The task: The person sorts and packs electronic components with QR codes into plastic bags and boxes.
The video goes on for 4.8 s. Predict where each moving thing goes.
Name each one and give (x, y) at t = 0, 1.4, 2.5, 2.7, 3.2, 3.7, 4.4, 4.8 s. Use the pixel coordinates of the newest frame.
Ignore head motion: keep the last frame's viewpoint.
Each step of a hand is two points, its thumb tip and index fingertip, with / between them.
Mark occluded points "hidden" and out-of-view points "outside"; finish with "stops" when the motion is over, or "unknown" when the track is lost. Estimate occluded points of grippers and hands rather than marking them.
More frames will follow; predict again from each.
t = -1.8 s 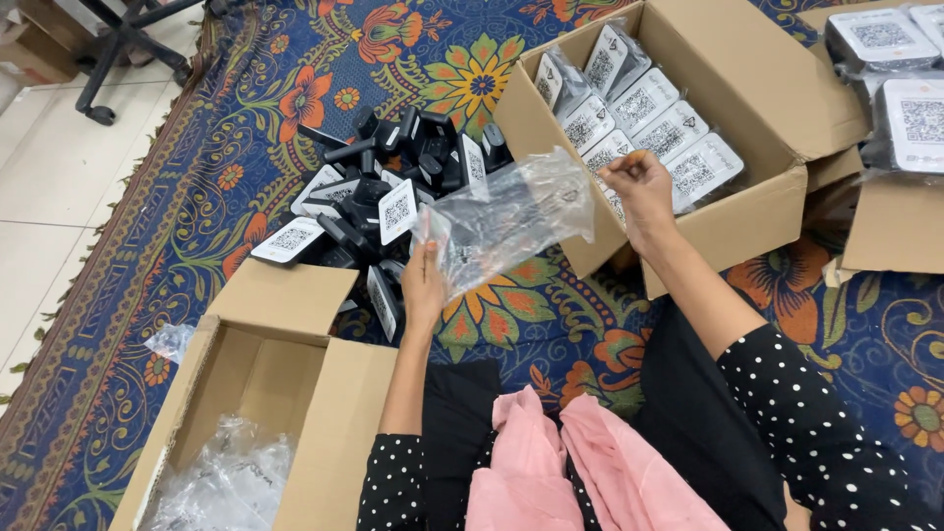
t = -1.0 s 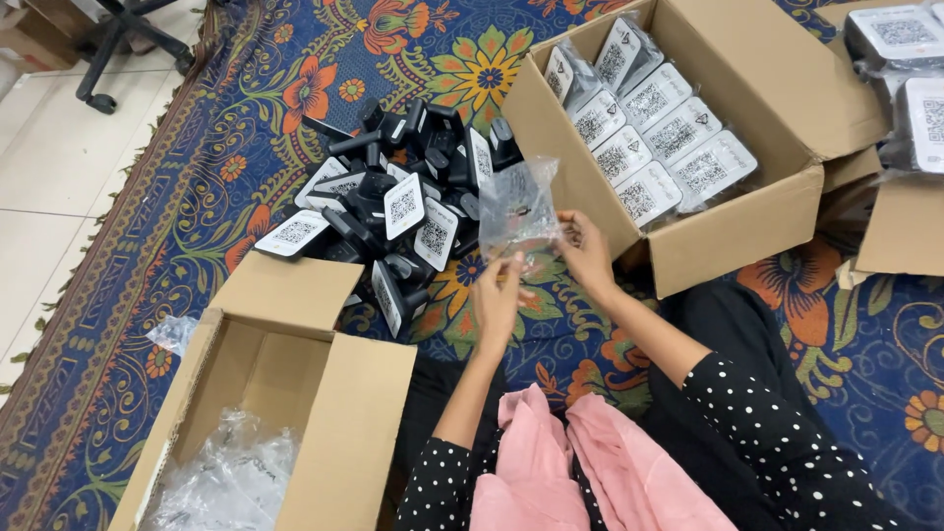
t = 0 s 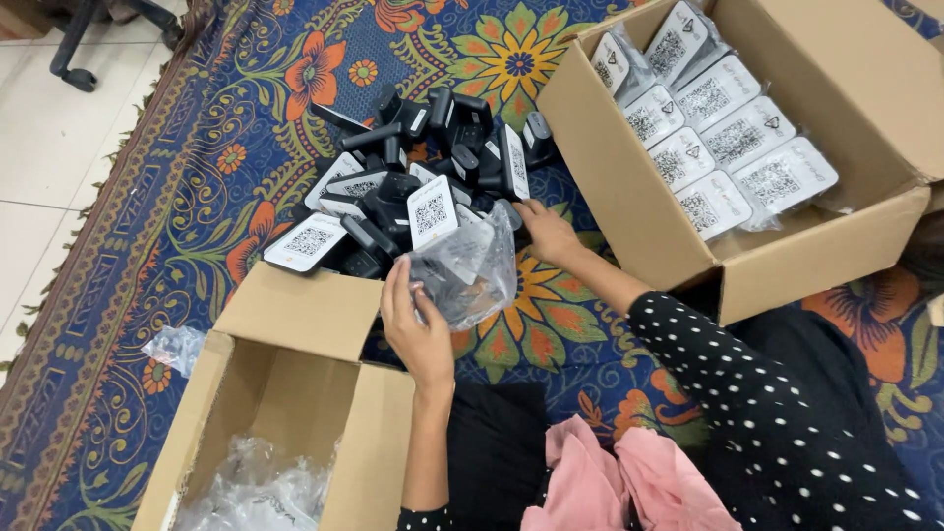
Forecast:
clear plastic bag: (469, 273) (535, 301) (575, 276) (586, 274) (568, 239) (566, 233) (632, 278) (585, 311)
black stand with white QR code face: (509, 224) (600, 282) (659, 309) (648, 311) (656, 290) (627, 283) (603, 281) (575, 346)
left hand: (417, 290)/(406, 258) (493, 299)/(499, 253) (540, 267)/(563, 222) (552, 275)/(582, 228) (585, 306)/(626, 248) (609, 316)/(649, 256) (646, 336)/(688, 274) (592, 300)/(580, 261)
right hand: (524, 248)/(516, 207) (578, 312)/(596, 273) (690, 264)/(633, 270) (655, 304)/(624, 292) (658, 277)/(635, 272) (632, 284)/(616, 277) (604, 256)/(597, 269) (569, 280)/(572, 283)

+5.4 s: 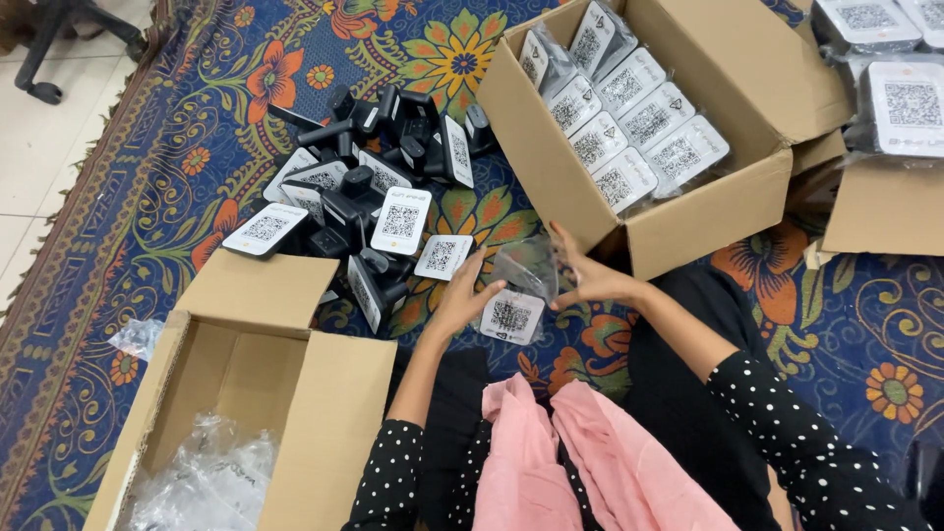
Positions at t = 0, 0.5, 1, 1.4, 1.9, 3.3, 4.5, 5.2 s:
clear plastic bag: (521, 291) (518, 298) (521, 307) (509, 212) (649, 73) (539, 102) stops
black stand with white QR code face: (512, 314) (513, 316) (519, 312) (508, 215) (648, 73) (534, 102) stops
clear plastic bag: hidden hidden hidden hidden hidden hidden (271, 382) (383, 234)
left hand: (498, 282)/(479, 242) (510, 259)/(500, 257) (527, 304)/(521, 279) (474, 215)/(474, 216) (592, 113)/(581, 116) (303, 249)/(283, 230) (246, 377)/(243, 377) (328, 195)/(360, 186)
right hand: (552, 305)/(555, 218) (522, 259)/(514, 252) (529, 283)/(524, 280) (571, 215)/(566, 215) (637, 114)/(670, 80) (419, 190)/(406, 173) (273, 395)/(286, 387) (445, 276)/(457, 245)

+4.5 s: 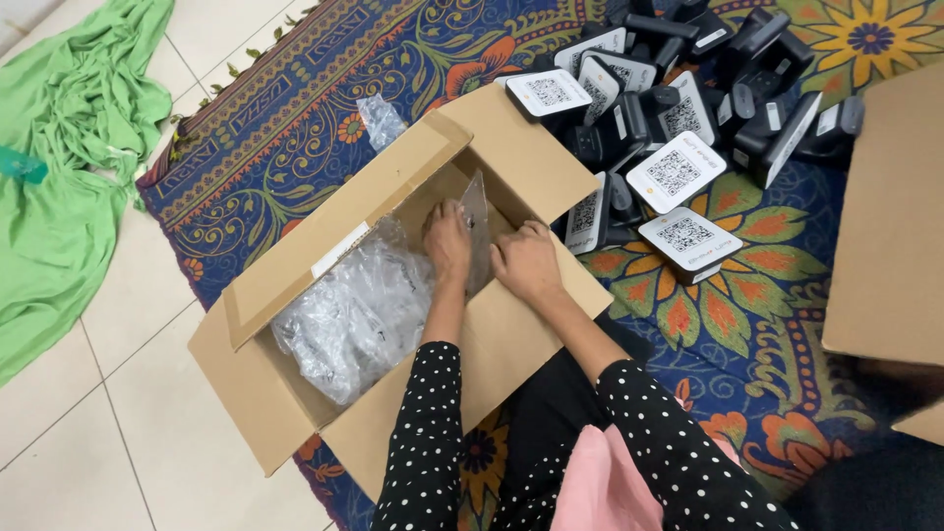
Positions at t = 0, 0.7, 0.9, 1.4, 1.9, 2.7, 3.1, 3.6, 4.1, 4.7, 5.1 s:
black stand with white QR code face: (689, 240) (689, 240) (689, 240) (689, 240) (689, 240) (689, 240) (689, 240) (689, 240) (689, 240) (689, 240) (686, 215)
clear plastic bag: (475, 229) (767, 191) (828, 209) (847, 262) (839, 268) (894, 291) (897, 318) (841, 249) (877, 239) (762, 156) (733, 173)
left hand: (461, 210)/(458, 208) (764, 113)/(794, 122) (848, 136)/(869, 147) (873, 183)/(876, 200) (908, 216)/(895, 216) outside (828, 196)/(800, 213) (769, 142)/(751, 144) outside (711, 154)/(753, 107) (694, 154)/(722, 104)
right hand: (493, 248)/(501, 248) (738, 264)/(760, 238) (842, 270)/(840, 258) outside (867, 325)/(866, 304) (867, 251)/(849, 219) (922, 288)/(904, 212) outside outside/(917, 227) (837, 238)/(807, 237) (666, 214)/(651, 223)

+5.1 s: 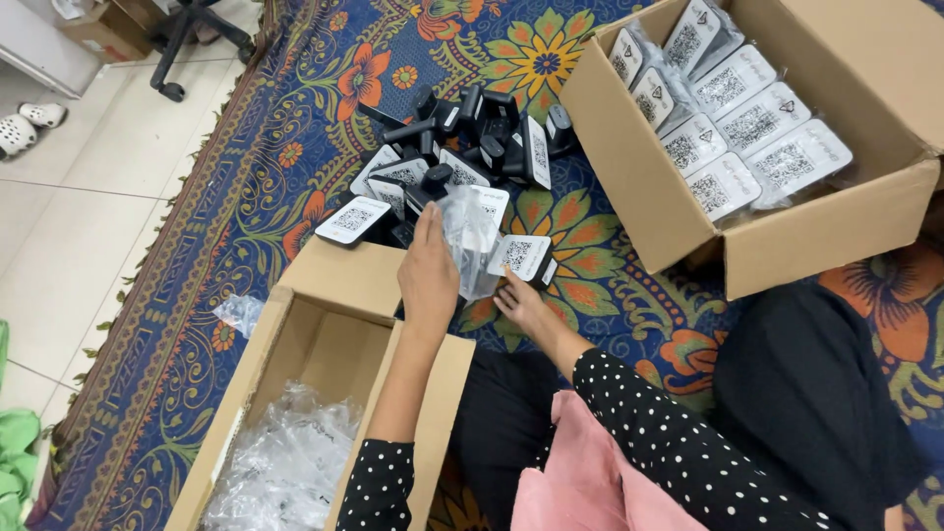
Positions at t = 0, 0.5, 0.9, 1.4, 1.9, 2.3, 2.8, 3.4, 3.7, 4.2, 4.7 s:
black stand with white QR code face: (521, 258) (620, 270) (670, 271) outside (715, 221) (616, 234) (640, 300) (622, 315) (614, 308) (631, 184) (808, 74)
clear plastic bag: (472, 239) (515, 241) (542, 237) (602, 240) (628, 206) (594, 239) (620, 296) (619, 305) (611, 306) (621, 184) (798, 83)
left hand: (440, 243)/(430, 205) (482, 241)/(492, 215) (512, 218)/(516, 189) (589, 174)/(598, 136) (625, 226)/(649, 183) (658, 258)/(679, 210) (594, 281)/(591, 260) (631, 304)/(633, 264) (615, 308)/(609, 276) (581, 207)/(598, 202) (706, 166)/(700, 142)
right hand: (507, 266)/(507, 277) (641, 264)/(637, 267) (671, 262)/(664, 249) (764, 172)/(736, 168) (681, 218)/(668, 207) (610, 235)/(623, 235) (636, 312)/(639, 249) (633, 281)/(636, 264) (631, 278)/(637, 279) (625, 236)/(680, 187) (778, 120)/(842, 81)

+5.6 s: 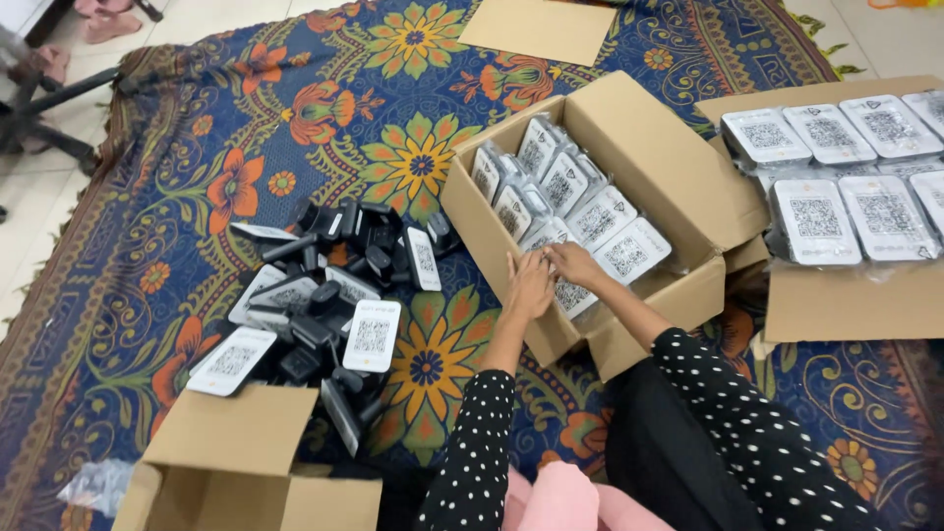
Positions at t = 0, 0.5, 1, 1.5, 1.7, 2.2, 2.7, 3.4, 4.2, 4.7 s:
clear plastic bag: hidden hidden hidden outside (212, 502) (485, 358) (479, 367) (476, 370) (440, 365) (436, 367)
crumpled clear plastic bag: hidden hidden hidden hidden hidden (458, 430) (449, 469) stops
left hand: (551, 276)/(546, 257) (259, 425)/(240, 411) outside outside (225, 487)/(218, 486) (432, 397)/(428, 393) (471, 387)/(435, 352) (419, 372)/(421, 371) (526, 390)/(487, 361) (512, 427)/(524, 394)
right hand: (544, 251)/(548, 252) (314, 405)/(310, 391) outside outside (295, 493)/(302, 456) (501, 343)/(498, 349) (505, 360)/(488, 355) (530, 344)/(525, 354) (525, 348)/(494, 358) (493, 354)/(455, 349)

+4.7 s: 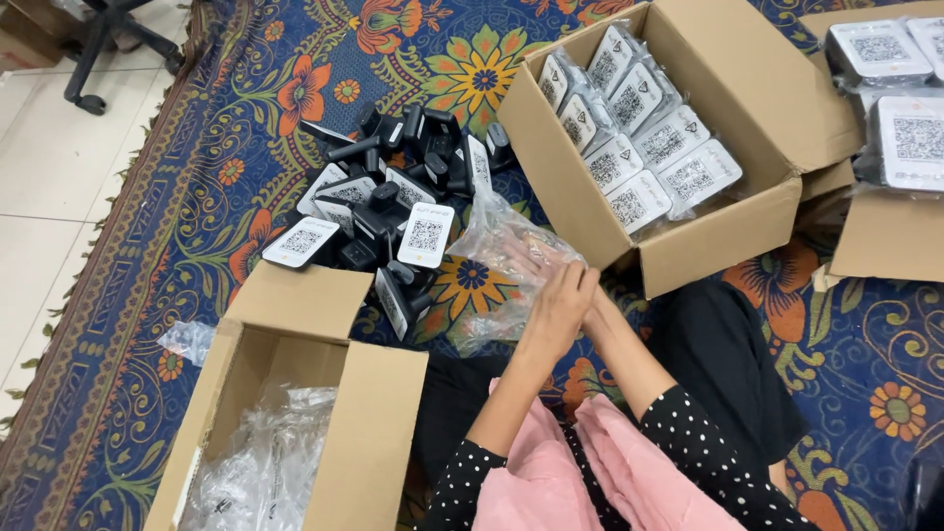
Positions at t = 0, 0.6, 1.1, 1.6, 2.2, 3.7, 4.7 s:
black stand with white QR code face: (426, 233) (426, 233) (426, 233) (451, 242) (596, 250) (540, 304) (526, 307)
clear plastic bag: (509, 240) (507, 262) (392, 253) (361, 256) (499, 250) (535, 290) (530, 306)
left hand: (575, 300)/(593, 269) (501, 297)/(505, 270) (387, 282)/(367, 273) (382, 302)/(370, 280) (480, 269)/(487, 234) (543, 303)/(542, 263) (525, 305)/(522, 278)
right hand: (562, 240)/(526, 232) (499, 254)/(487, 253) (486, 271)/(481, 276) (466, 261)/(465, 259) (625, 265)/(606, 255) (547, 273)/(545, 268) (541, 283)/(549, 272)

